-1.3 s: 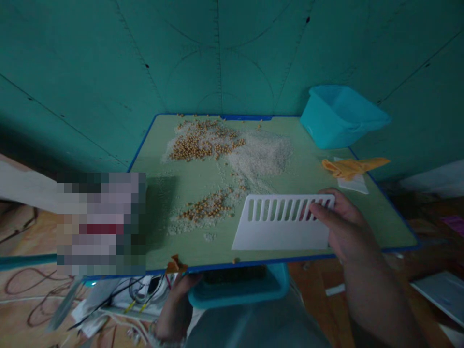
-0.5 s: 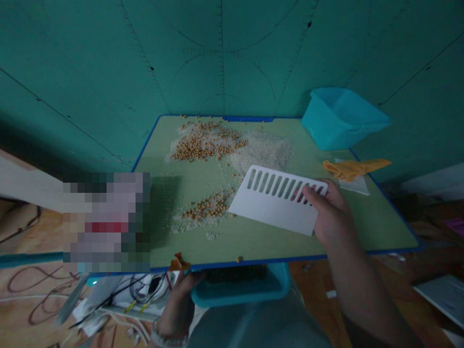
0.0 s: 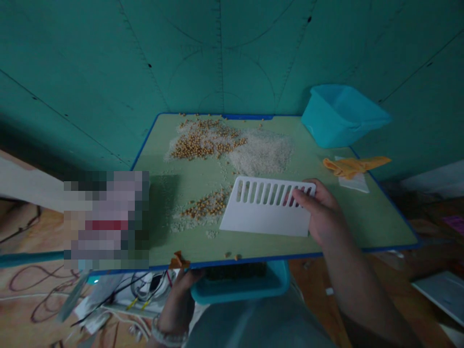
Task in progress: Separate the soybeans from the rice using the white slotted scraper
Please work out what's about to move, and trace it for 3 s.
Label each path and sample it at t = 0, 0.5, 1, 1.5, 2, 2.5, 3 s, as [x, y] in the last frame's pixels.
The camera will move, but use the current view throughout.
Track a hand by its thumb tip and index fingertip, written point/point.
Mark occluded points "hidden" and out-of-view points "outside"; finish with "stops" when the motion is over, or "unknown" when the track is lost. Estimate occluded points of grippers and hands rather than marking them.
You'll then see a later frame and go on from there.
white slotted scraper: [269, 207] [255, 234] [252, 225] [289, 195] [269, 194] [267, 195] [272, 195]
right hand: [292, 191]/[299, 191] [279, 209]/[286, 208] [278, 208]/[286, 207] [313, 183]/[324, 184] [292, 176]/[301, 177] [290, 179]/[299, 179] [297, 178]/[302, 180]

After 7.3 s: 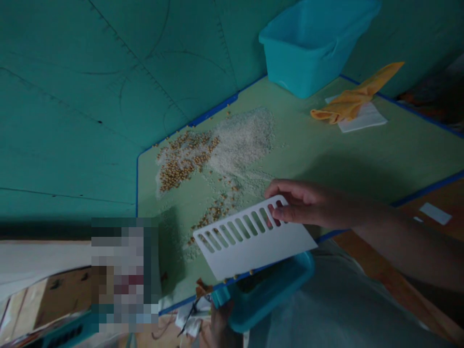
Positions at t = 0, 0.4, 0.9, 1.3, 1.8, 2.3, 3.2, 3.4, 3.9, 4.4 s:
white slotted scraper: [254, 240] [266, 251] [277, 146] [236, 172] [225, 199] [228, 212] [229, 221] [230, 225] [231, 231] [234, 235]
teal plastic bin with beans: hidden [270, 300] [273, 287] [269, 288] [268, 292] [272, 288] [277, 282] [277, 282] [277, 283] [280, 282]
right hand: [271, 218]/[271, 215] [269, 218]/[272, 221] [307, 135]/[301, 136] [263, 142]/[260, 144] [233, 166]/[240, 167] [233, 174]/[240, 174] [237, 182]/[243, 184] [237, 185]/[242, 187] [236, 190]/[243, 193] [237, 203]/[246, 201]

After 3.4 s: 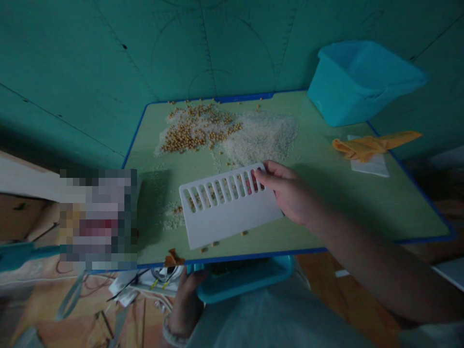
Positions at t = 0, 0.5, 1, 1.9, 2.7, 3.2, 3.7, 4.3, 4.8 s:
white slotted scraper: [229, 207] [229, 213] [230, 218] [222, 229] [221, 218] [251, 170] [242, 186] [238, 182] [234, 191]
teal plastic bin with beans: [244, 276] [243, 278] [247, 277] [251, 277] [252, 277] [248, 277] [243, 279] [227, 275] [233, 270]
left hand: [206, 268]/[203, 250] [205, 269]/[203, 252] [207, 268]/[205, 251] [211, 267]/[208, 248] [212, 269]/[209, 248] [208, 270]/[207, 253] [203, 268]/[201, 252] [181, 268]/[183, 256] [189, 266]/[186, 255]
right hand: [252, 173]/[254, 177] [250, 177]/[253, 183] [245, 189]/[253, 192] [242, 223]/[257, 217] [242, 208]/[255, 207] [272, 152]/[279, 146] [259, 160]/[264, 155] [259, 159]/[261, 160] [251, 165]/[254, 166]

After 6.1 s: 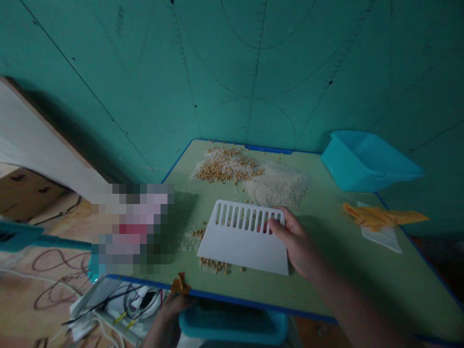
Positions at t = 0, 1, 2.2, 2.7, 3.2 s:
white slotted scraper: [245, 237] [242, 245] [240, 262] [239, 267] [238, 268]
teal plastic bin with beans: [233, 322] [235, 321] [232, 335] stops
left hand: [194, 293]/[196, 274] [192, 297]/[197, 278] [191, 316]/[196, 288] [193, 316]/[196, 295] [192, 313]/[198, 281]
right hand: [267, 217]/[266, 216] [262, 224]/[262, 223] [267, 253]/[264, 247] [262, 275]/[255, 266] [260, 278]/[255, 273]

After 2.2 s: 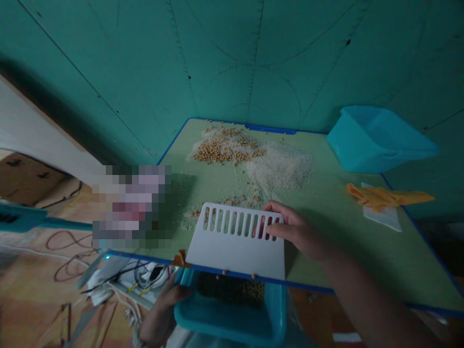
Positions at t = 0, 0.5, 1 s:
right hand: [265, 232]/[262, 226] [259, 252]/[252, 244] [257, 254]/[253, 250]

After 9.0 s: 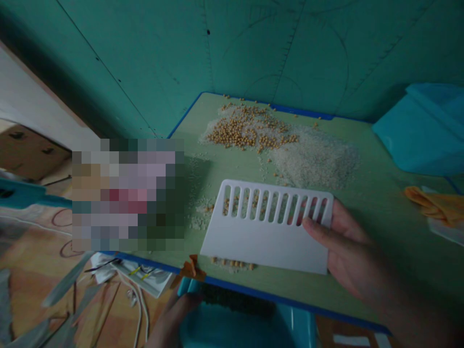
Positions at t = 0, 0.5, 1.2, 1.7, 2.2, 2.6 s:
white slotted scraper: [268, 226] [268, 231] [279, 221] [297, 230] [292, 232] [291, 233]
teal plastic bin with beans: hidden [249, 321] [248, 325] [247, 324] [245, 326] [253, 329]
right hand: [302, 218]/[296, 197] [302, 221]/[296, 202] [314, 211]/[314, 197] [330, 216]/[328, 197] [321, 219]/[324, 207] [322, 223]/[322, 210]

